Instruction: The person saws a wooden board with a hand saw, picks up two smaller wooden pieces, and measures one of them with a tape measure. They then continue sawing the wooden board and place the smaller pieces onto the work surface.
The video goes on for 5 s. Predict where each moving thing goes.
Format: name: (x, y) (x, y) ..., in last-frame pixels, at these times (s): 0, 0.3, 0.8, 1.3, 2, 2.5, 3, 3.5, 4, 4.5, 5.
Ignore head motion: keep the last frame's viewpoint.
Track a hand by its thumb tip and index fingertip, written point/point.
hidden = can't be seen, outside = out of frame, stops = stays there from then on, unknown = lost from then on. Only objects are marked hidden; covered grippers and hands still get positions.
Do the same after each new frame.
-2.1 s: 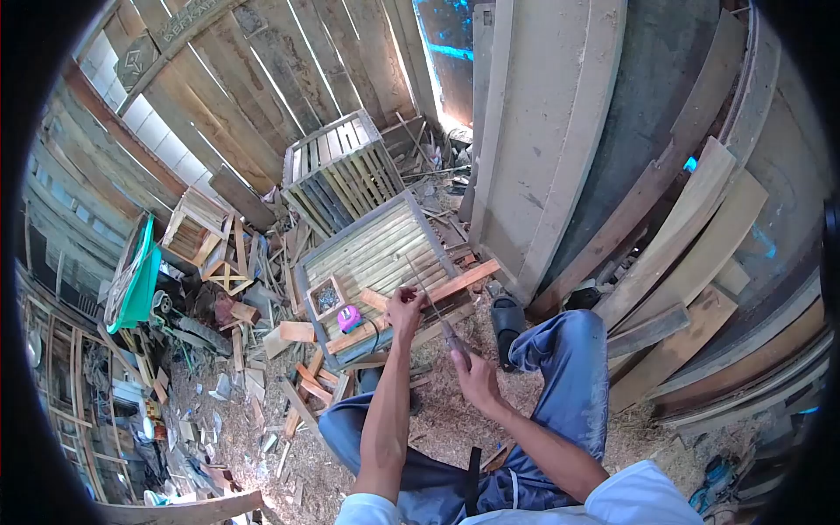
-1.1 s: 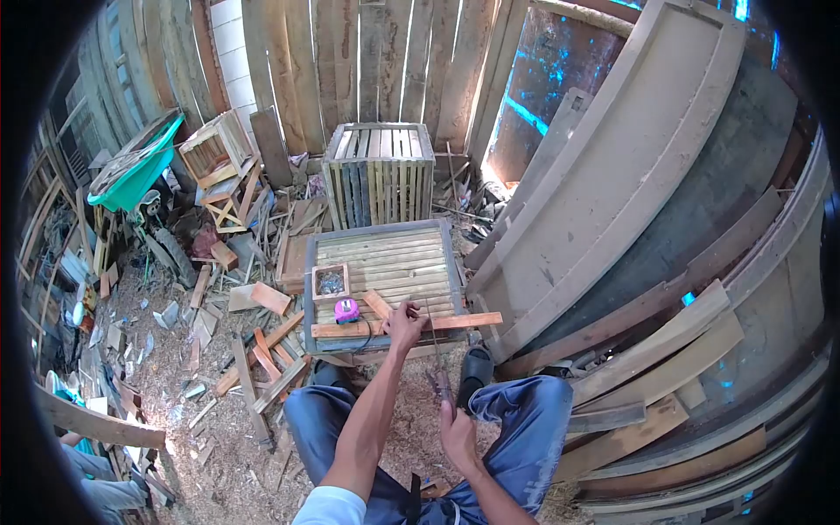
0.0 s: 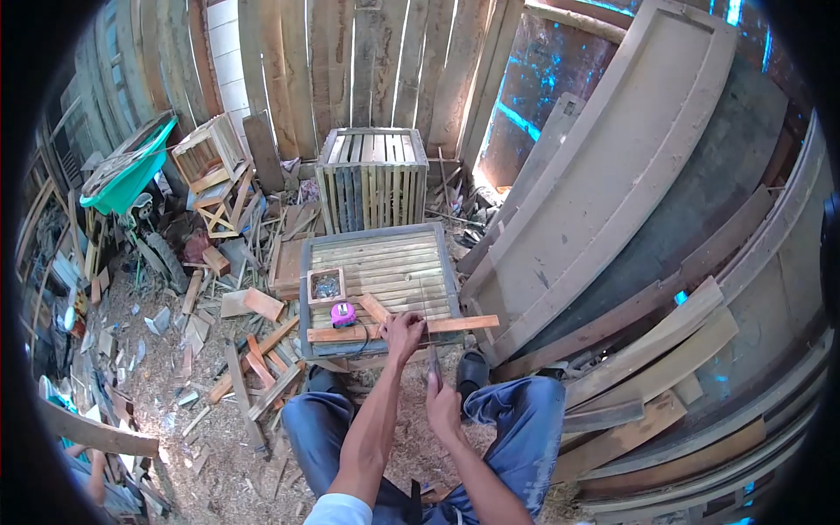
hand saw with dark handle: (432, 352) (434, 364) (433, 349) (435, 359) (433, 345) (437, 376) (437, 373) (437, 358) (437, 373) (436, 350) (437, 371)
right hand: (430, 377)/(434, 390) (435, 400)/(437, 411) (435, 383)/(436, 399) (440, 392)/(437, 403) (437, 383)/(434, 393) (442, 419)/(440, 431) (440, 407)/(437, 420) (438, 387)/(438, 401) (438, 415)/(440, 419) (439, 381)/(438, 390) (437, 401)/(434, 407)

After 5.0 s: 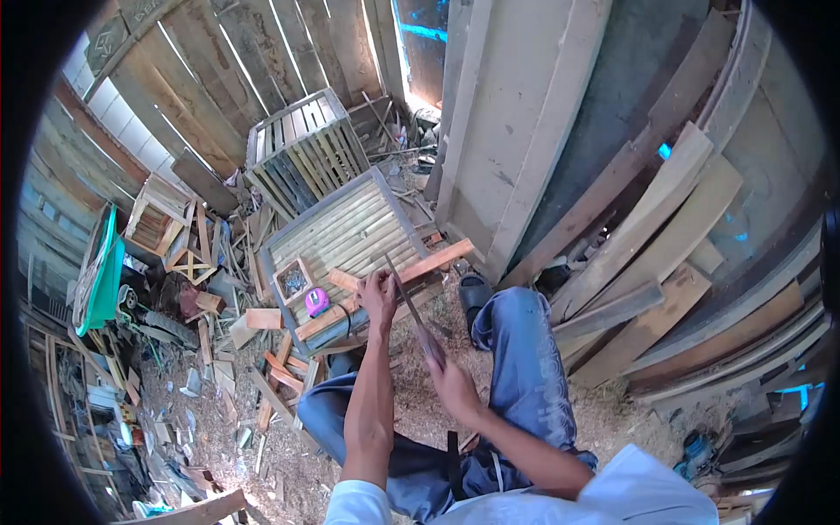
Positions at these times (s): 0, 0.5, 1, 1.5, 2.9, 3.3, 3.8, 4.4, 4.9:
hand saw with dark handle: (419, 322) (419, 325) (407, 304) (422, 338) (424, 331) (417, 319) (418, 312) (428, 296) (431, 302)
long orange wooden board: (424, 266) (421, 267) (415, 270) (418, 270) (415, 269) (411, 265) (404, 269) (415, 257) (419, 254)
left hand: (394, 277)/(388, 273) (395, 275)/(389, 273) (393, 276)/(388, 274) (392, 271)/(386, 270) (391, 272)/(386, 271) (390, 277)/(384, 270) (395, 301)/(375, 276) (384, 279)/(377, 259) (398, 274)/(389, 260)
right hand: (429, 353)/(433, 358) (429, 360)/(436, 367) (419, 336)/(425, 346) (428, 358)/(433, 367) (437, 361)/(441, 366) (427, 347)/(436, 358) (437, 341)/(447, 356) (448, 330)/(454, 346) (447, 330)/(452, 345)

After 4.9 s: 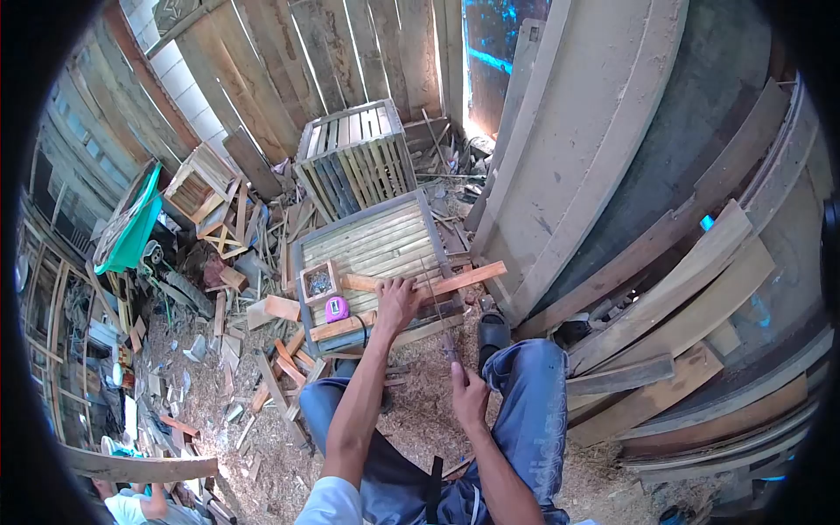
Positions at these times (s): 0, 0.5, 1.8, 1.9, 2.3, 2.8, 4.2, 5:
hand saw with dark handle: (446, 335) (450, 267) (479, 243) (492, 242) (506, 262) (480, 314) (472, 318) (468, 326)
long orange wooden board: (446, 285) (419, 290) (432, 278) (438, 293) (444, 299) stops
left hand: (422, 299)/(416, 284) (391, 276)/(391, 270) (436, 285)/(431, 270) (450, 297)/(441, 278) (454, 304)/(451, 287) (441, 272)/(426, 257) stops
right hand: (455, 365)/(457, 380) (465, 319)/(477, 334) (472, 273)/(485, 284) (486, 269)/(499, 285) (509, 286)/(523, 300) (488, 345)/(498, 362) (484, 367)/(483, 385) (473, 368)/(481, 379)

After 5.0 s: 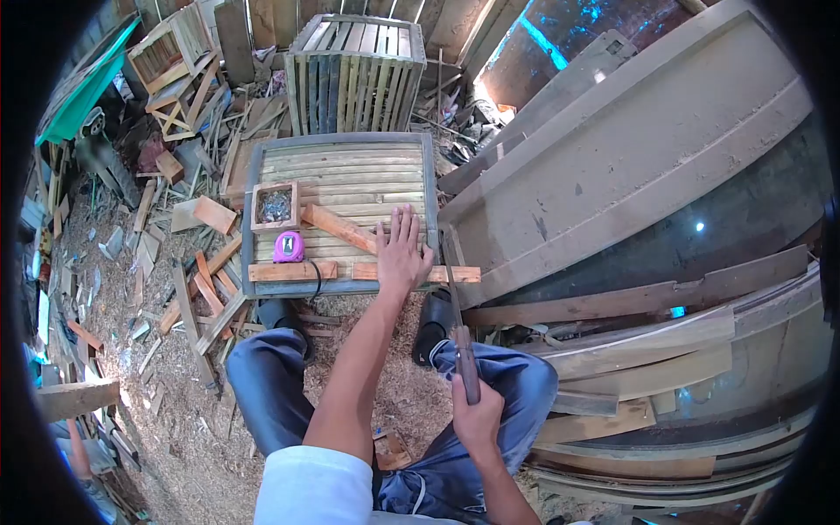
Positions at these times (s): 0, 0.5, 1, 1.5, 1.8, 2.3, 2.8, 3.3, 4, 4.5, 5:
hand saw with dark handle: (459, 325) (455, 307) (456, 287) (450, 292) (453, 284) (455, 306) (451, 329) (458, 308) (474, 290) (453, 271) (459, 273)
right hand: (457, 377)/(459, 388) (450, 367)/(453, 381) (452, 334)/(455, 355) (441, 338)/(441, 354) (443, 322)/(444, 343) (448, 353)/(447, 367) (440, 371)/(441, 387) (446, 367)/(447, 380) (478, 318)/(480, 332) (442, 309)/(448, 321) (461, 319)/(451, 333)

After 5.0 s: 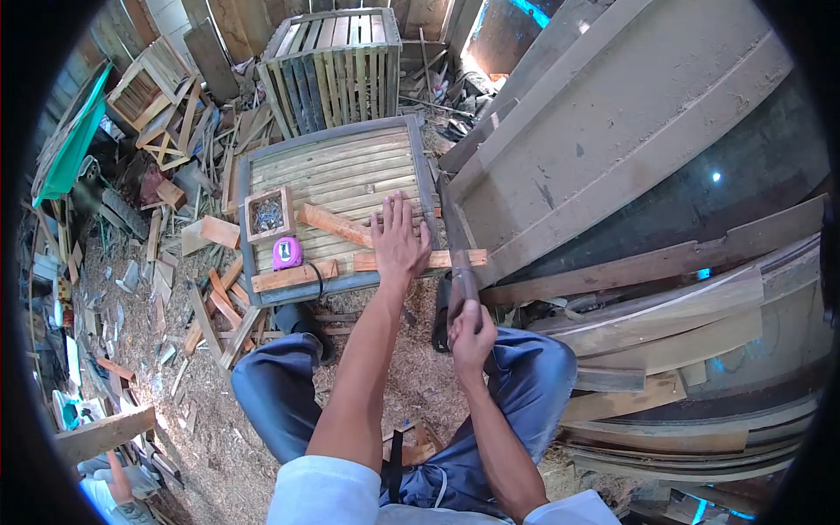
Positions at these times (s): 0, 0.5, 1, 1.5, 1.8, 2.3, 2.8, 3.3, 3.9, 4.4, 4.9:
hand saw with dark handle: (459, 256) (480, 278) (473, 299) (489, 298) (487, 303) (473, 299) (456, 282) (446, 250) (444, 244) (444, 249) (458, 281)
left hand: (421, 225)/(404, 200) (421, 222)/(407, 202) (437, 255)/(431, 236) (432, 262)/(433, 241) (422, 211)/(403, 189) (418, 214)/(404, 188) stops
right hand: (466, 304)/(458, 320) (498, 338)/(483, 353) (489, 362)/(482, 373) (501, 365)/(491, 376) (500, 369)/(495, 384) (485, 366)/(490, 376) (466, 343)/(473, 355) (450, 291)/(458, 309) (442, 274)/(451, 292) (444, 274)/(450, 294) (470, 331)/(478, 355)

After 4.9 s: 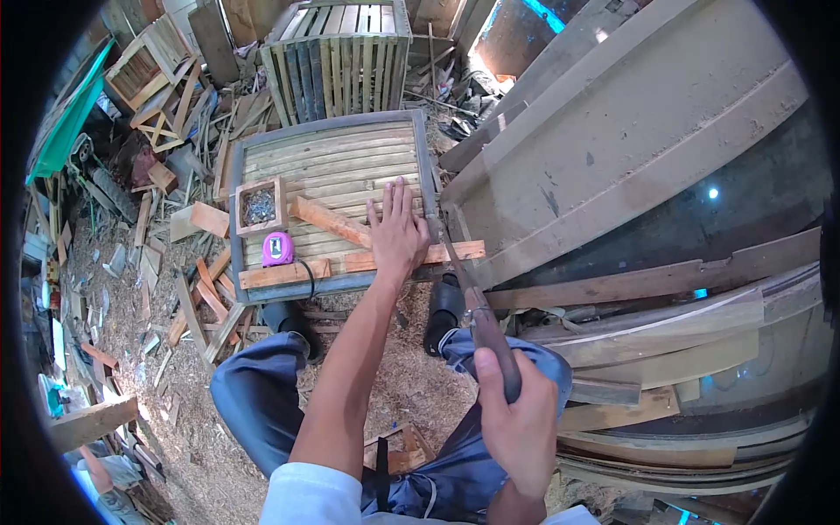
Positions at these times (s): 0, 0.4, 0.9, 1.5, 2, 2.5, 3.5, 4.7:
hand saw with dark handle: (470, 295) (452, 252) (450, 230) (454, 238) (451, 252) (450, 262) (448, 258) (453, 248)
right hand: (482, 351)/(486, 375) (449, 278)/(454, 297) (451, 272)/(451, 287) (457, 271)/(457, 289) (451, 294)/(457, 310) (440, 297)/(443, 312) (446, 295)/(446, 305) (461, 283)/(458, 293)

